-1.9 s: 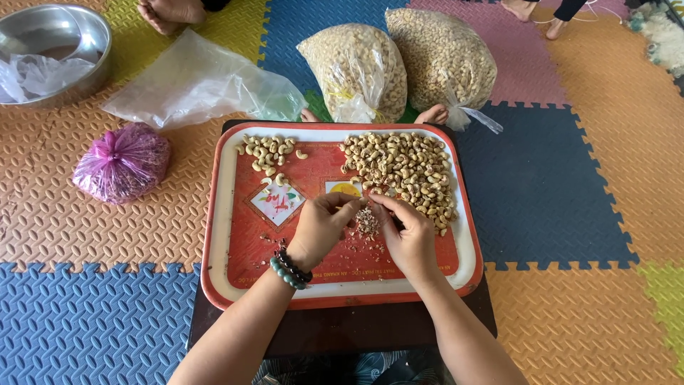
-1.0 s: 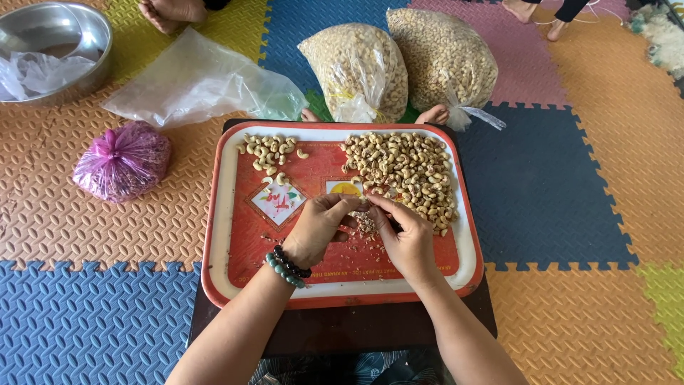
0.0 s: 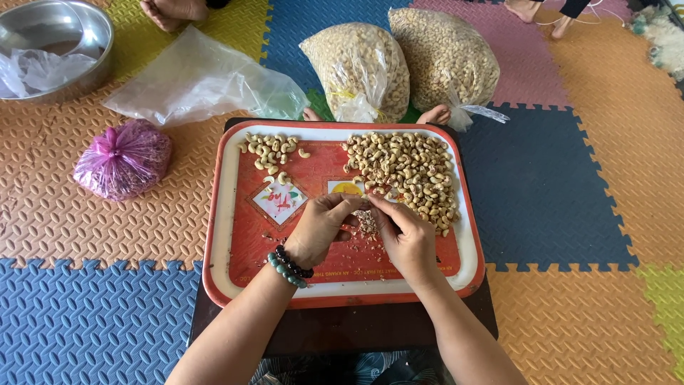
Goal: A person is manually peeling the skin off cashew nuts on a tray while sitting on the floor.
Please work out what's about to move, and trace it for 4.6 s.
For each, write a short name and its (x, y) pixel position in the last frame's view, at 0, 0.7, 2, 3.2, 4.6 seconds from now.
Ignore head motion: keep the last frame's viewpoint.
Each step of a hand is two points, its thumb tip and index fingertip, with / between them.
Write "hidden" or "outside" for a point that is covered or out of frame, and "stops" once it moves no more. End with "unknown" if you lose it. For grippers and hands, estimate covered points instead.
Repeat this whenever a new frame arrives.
small black-handled knife: (394, 226) (395, 226) (394, 223) (412, 208) (393, 222)
left hand: (359, 200)/(364, 202) (359, 202)/(364, 202) (359, 204)/(360, 198) stops
right hand: (375, 210)/(370, 197) (377, 209)/(371, 197) (374, 208)/(367, 198) (386, 202)/(385, 166) (368, 208)/(362, 195)

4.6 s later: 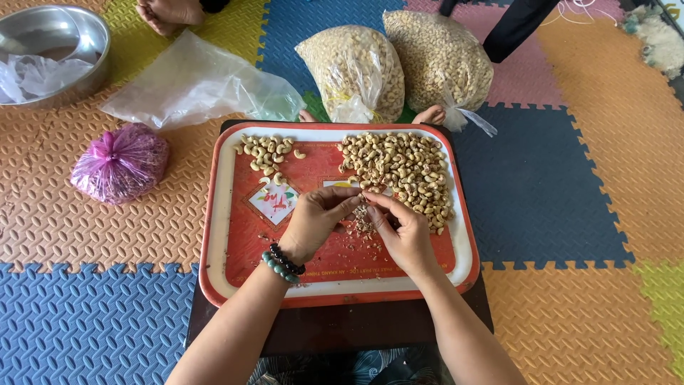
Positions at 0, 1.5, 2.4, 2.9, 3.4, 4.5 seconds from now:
small black-handled knife: (392, 220) (390, 222) (394, 219) (394, 219) (399, 216) (437, 204)
left hand: (355, 200)/(356, 193) (359, 203)/(359, 196) (357, 201)/(359, 195) (360, 202)/(359, 197) (359, 198)/(363, 198) (331, 177)/(324, 161)
right hand: (368, 206)/(362, 193) (372, 205)/(365, 195) (373, 206)/(365, 195) (373, 204)/(366, 194) (381, 200)/(373, 188) (415, 191)/(418, 163)

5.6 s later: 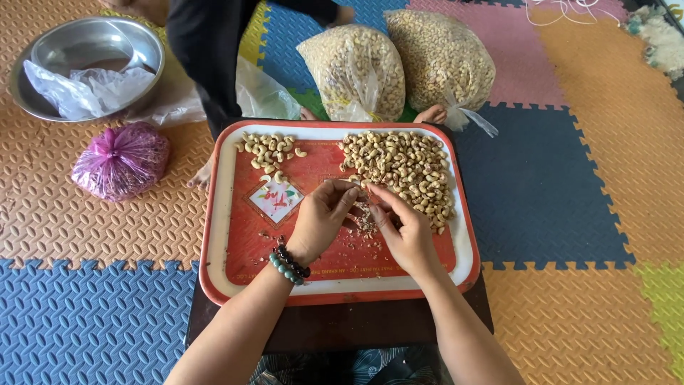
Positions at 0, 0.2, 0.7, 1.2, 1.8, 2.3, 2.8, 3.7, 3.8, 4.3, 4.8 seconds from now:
cashew nut: (361, 187) (361, 187) (359, 193) (360, 193) (360, 201) (356, 200) (356, 196) (363, 194) (364, 189) (366, 197) (366, 202)
left hand: (354, 190)/(357, 189) (357, 191)/(358, 192) (354, 191)/(355, 195) (353, 192)/(354, 195) (356, 195)/(355, 201) (354, 192)/(353, 200) (353, 194)/(352, 197) (355, 192)/(358, 193) (354, 190)/(355, 187) (363, 206)/(362, 191) (365, 211)/(365, 198)
right hand: (372, 206)/(367, 181) (371, 205)/(364, 185) (370, 206)/(364, 193) (371, 206)/(366, 192) (372, 210)/(367, 203) (370, 208)/(362, 202) (367, 208)/(362, 194) (378, 204)/(368, 195) (377, 203)/(370, 186) (370, 208)/(367, 188) (374, 207)/(366, 197)

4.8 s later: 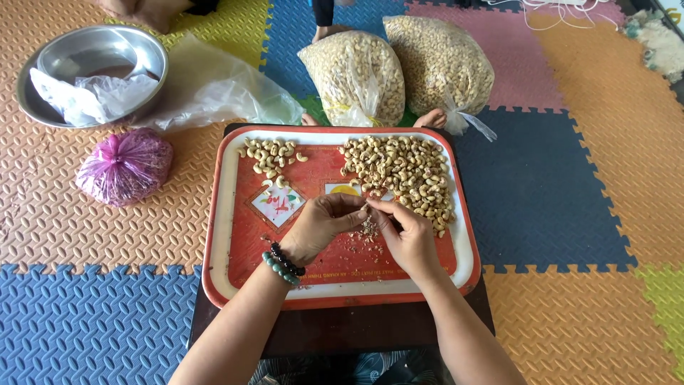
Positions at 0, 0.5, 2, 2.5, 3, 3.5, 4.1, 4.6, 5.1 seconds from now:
left hand: (365, 215)/(364, 202) (365, 214)/(362, 196) (361, 211)/(359, 199) (363, 204)/(363, 188) (361, 208)/(363, 198) stops

